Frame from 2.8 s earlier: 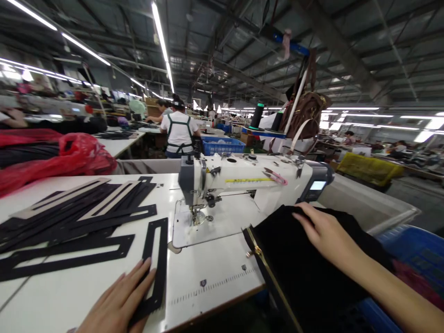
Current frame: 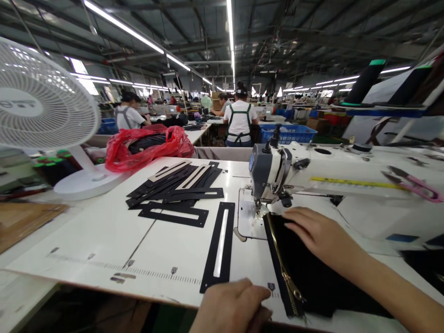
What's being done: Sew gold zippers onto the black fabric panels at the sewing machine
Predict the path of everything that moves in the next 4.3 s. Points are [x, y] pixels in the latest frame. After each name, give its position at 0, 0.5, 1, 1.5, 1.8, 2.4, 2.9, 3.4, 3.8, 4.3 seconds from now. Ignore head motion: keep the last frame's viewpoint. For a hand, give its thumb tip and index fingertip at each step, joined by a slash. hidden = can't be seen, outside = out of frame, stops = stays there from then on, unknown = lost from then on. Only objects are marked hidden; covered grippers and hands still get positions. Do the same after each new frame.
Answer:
black fabric panel with gold zipper: [319, 270] [318, 257] [313, 263] [309, 257] [307, 259] [309, 264] [304, 254] [309, 260] stops
black slotted zipper frame strip: [221, 243] [221, 243] [221, 243] [218, 252] [228, 276] [246, 270] [257, 266] [245, 265] [239, 262] [254, 263]
left hand: [267, 311]/[271, 290] [297, 299]/[279, 228] [290, 299]/[278, 227] [238, 287]/[242, 214] [208, 302]/[229, 267] [237, 238]/[251, 226] [260, 240]/[266, 235] [256, 241]/[264, 232] [253, 240]/[266, 230] [259, 238]/[266, 232]
right hand: [291, 223]/[284, 218] [326, 233]/[323, 233] unknown

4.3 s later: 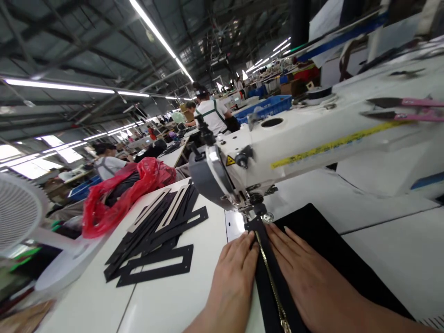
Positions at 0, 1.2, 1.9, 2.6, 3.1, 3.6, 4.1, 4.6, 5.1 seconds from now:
black fabric panel with gold zipper: [326, 268] [288, 231] [299, 242] [302, 249] [302, 250] [302, 239] [296, 238] [291, 226] [288, 211]
black slotted zipper frame strip: [271, 277] [261, 249] [265, 258] [266, 259] [264, 248] [269, 250] [266, 254] [264, 241] [262, 226]
left hand: [252, 260]/[261, 245] [249, 236]/[256, 226] [247, 236]/[256, 228] [247, 254]/[257, 243] [252, 266]/[261, 253] [258, 264]/[262, 252] [255, 255]/[260, 249] [252, 239]/[255, 235] [249, 228]/[253, 228]
right hand: [281, 266]/[260, 240] [272, 243]/[246, 220] [274, 242]/[247, 219] [292, 293]/[275, 288] [294, 321]/[275, 303] unknown

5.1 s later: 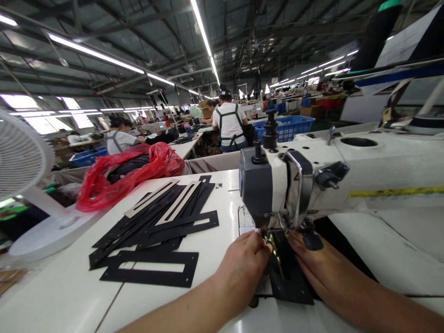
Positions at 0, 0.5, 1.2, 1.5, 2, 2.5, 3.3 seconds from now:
black fabric panel with gold zipper: [326, 248] [327, 249] [322, 252] [319, 255] [323, 252] [325, 254] [319, 238]
black slotted zipper frame strip: [283, 254] [279, 247] [284, 253] [281, 254] [282, 252] [279, 254] [277, 239]
left hand: [270, 254]/[273, 255] [264, 271]/[276, 252] [276, 278]/[280, 272] [273, 272]/[278, 273] [274, 273]/[278, 273] [274, 287]/[279, 277] [267, 259]/[270, 257]
right hand: [297, 252]/[273, 233] [280, 278]/[272, 252] [287, 239]/[286, 250] [283, 236]/[284, 243] [283, 229]/[285, 238] [312, 289]/[289, 275] [300, 256]/[284, 255]

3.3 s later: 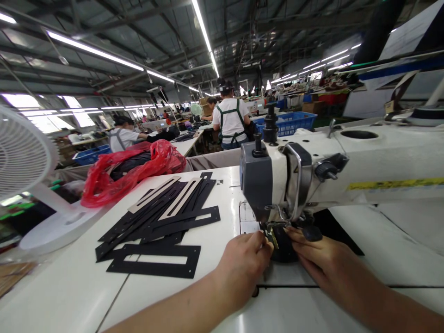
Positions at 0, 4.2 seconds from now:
black fabric panel with gold zipper: [319, 231] [347, 306]
black slotted zipper frame strip: [277, 233] [309, 239]
right hand: [301, 249]/[285, 248] [319, 216]/[318, 210]

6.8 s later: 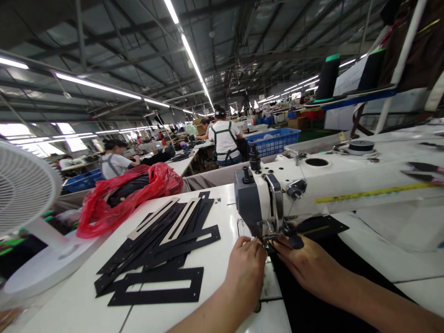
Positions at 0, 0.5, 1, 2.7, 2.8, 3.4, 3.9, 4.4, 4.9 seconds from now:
black fabric panel with gold zipper: [330, 282] [315, 291] [322, 322] [329, 289] [328, 290] [326, 302] [327, 305] [326, 313] [327, 313]
black slotted zipper frame strip: [305, 233] [288, 273] [290, 265] [290, 302] [289, 302] [290, 311] [287, 306] [288, 312] [289, 314]
left hand: [262, 254]/[266, 258] [271, 286]/[273, 275] [289, 313]/[295, 290] [268, 279]/[273, 282] [267, 277]/[270, 282] [265, 279]/[267, 285] [265, 272]/[268, 277] [267, 269]/[273, 264] [272, 270]/[274, 269]
right hand: [281, 252]/[270, 251] [327, 324]/[299, 290] [342, 318]/[313, 296] [320, 224]/[308, 224] [317, 229]/[305, 227] [319, 223]/[311, 226] [298, 253]/[293, 249] [285, 265]/[272, 254] [285, 264]/[272, 255]

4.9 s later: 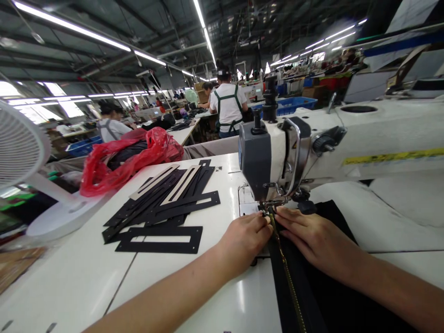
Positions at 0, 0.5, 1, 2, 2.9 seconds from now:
black fabric panel with gold zipper: [326, 273] [334, 274] [334, 272] [334, 265] [327, 265]
right hand: [287, 228]/[274, 220] [283, 235]/[275, 234] [289, 241]/[288, 240] [293, 255]/[271, 243] [287, 246]/[273, 221]

